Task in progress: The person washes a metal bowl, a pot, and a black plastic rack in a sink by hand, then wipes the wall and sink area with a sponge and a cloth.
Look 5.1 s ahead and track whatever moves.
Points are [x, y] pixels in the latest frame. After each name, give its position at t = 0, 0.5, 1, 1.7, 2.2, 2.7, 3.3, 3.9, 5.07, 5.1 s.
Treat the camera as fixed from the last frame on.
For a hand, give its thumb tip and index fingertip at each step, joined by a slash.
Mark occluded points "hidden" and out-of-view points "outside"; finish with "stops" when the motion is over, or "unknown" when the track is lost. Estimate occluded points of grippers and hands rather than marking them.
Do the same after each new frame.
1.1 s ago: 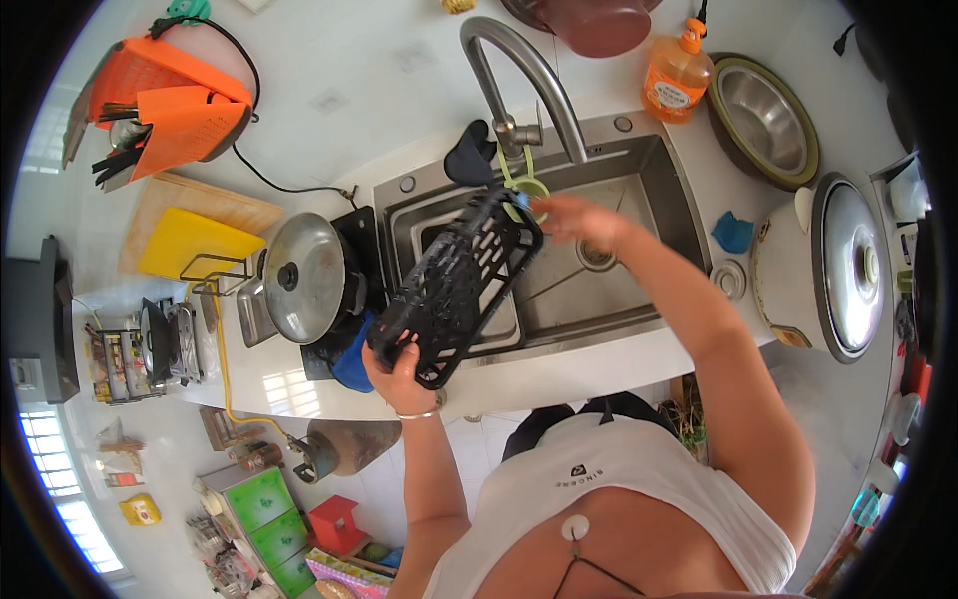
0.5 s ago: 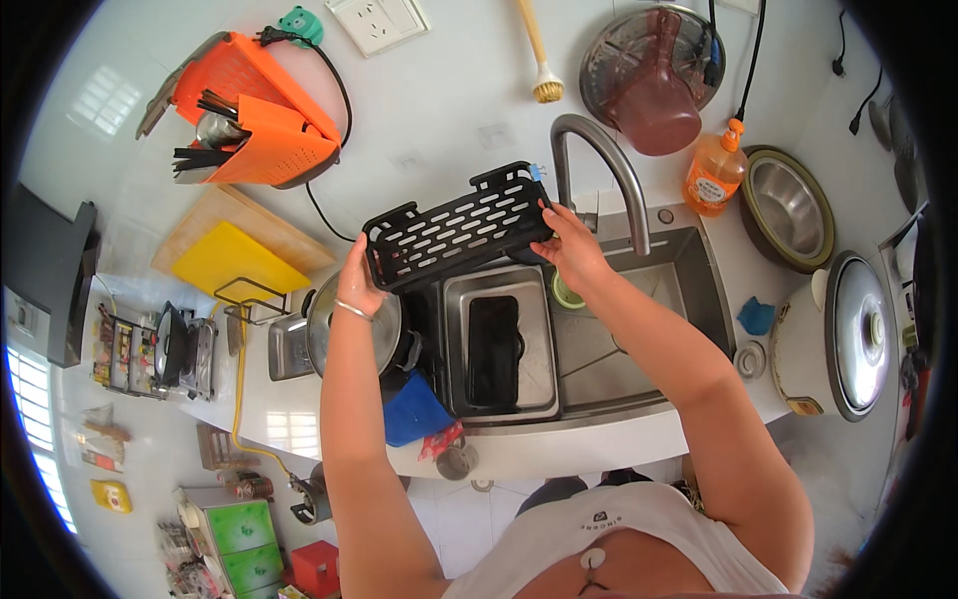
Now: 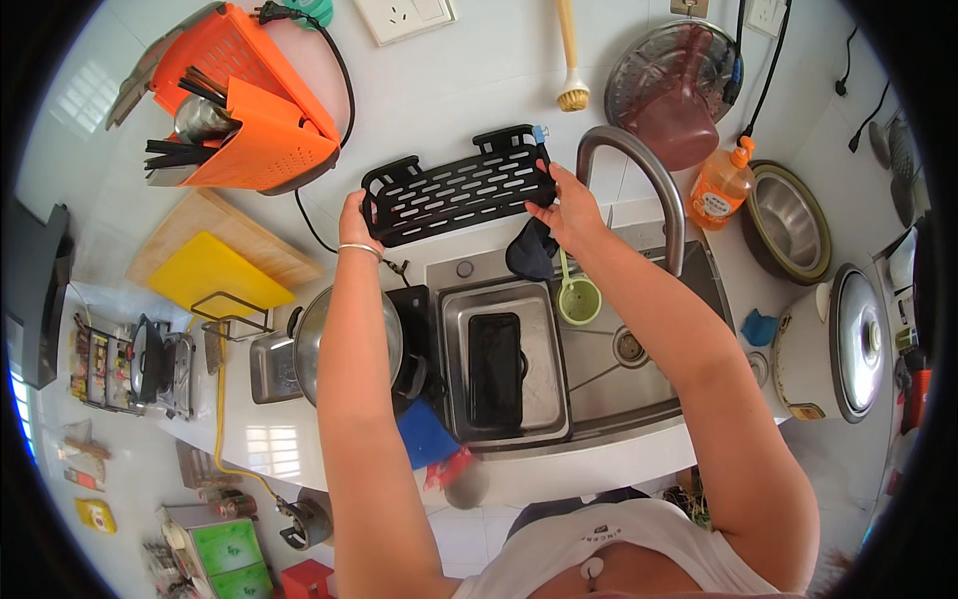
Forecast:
black plastic drip tray: [494, 371] [494, 371] [494, 371] [494, 371] [494, 371] [511, 340] [504, 267] [487, 244] [476, 248] [477, 248]
left hand: [360, 188]/[372, 199] [365, 181]/[377, 194] [359, 181]/[369, 193] [376, 177]/[387, 190] [526, 363]/[500, 334] [515, 381]/[508, 371] [468, 332]/[475, 341] [407, 268]/[416, 265] [405, 274]/[407, 261] [403, 274]/[406, 262]
right hand: [555, 164]/[539, 165] [551, 152]/[538, 154] [547, 153]/[531, 157] [560, 160]/[549, 171] [575, 354]/[573, 353] [553, 346]/[551, 352] [532, 274]/[528, 278] [517, 246]/[512, 255] [535, 248]/[530, 244] [535, 249]/[529, 244]

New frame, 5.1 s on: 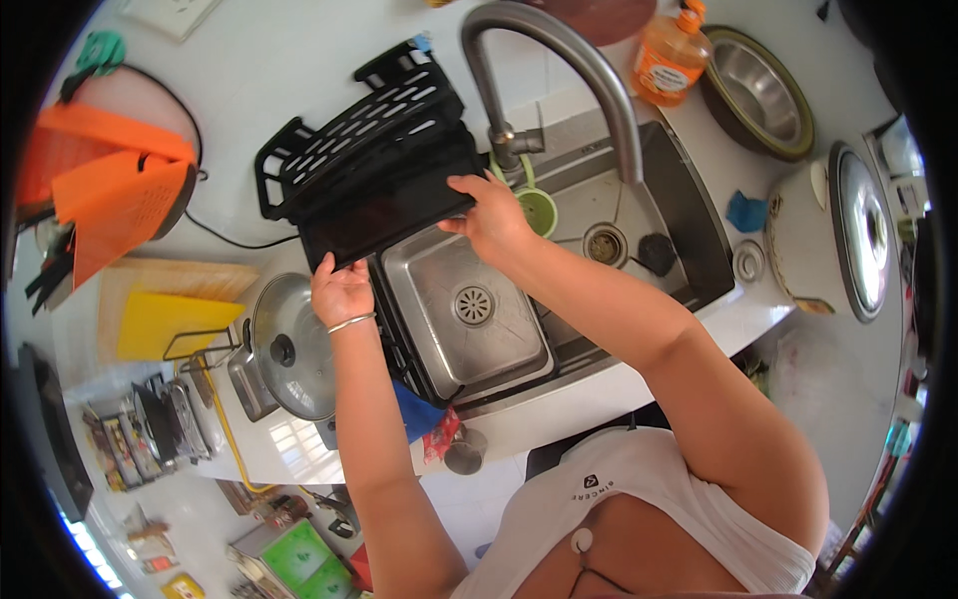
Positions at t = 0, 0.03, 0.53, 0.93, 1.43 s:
black plastic drip tray: [389, 199] [391, 199] [379, 190] [370, 159] [363, 155]
left hand: [325, 252]/[325, 236] [324, 253]/[325, 238] [308, 244]/[315, 227] [307, 211]/[314, 197] [313, 215]/[313, 201]
right hand: [453, 180]/[447, 177] [452, 182]/[446, 176] [438, 160]/[433, 151] [432, 144]/[430, 126] [430, 151]/[432, 143]

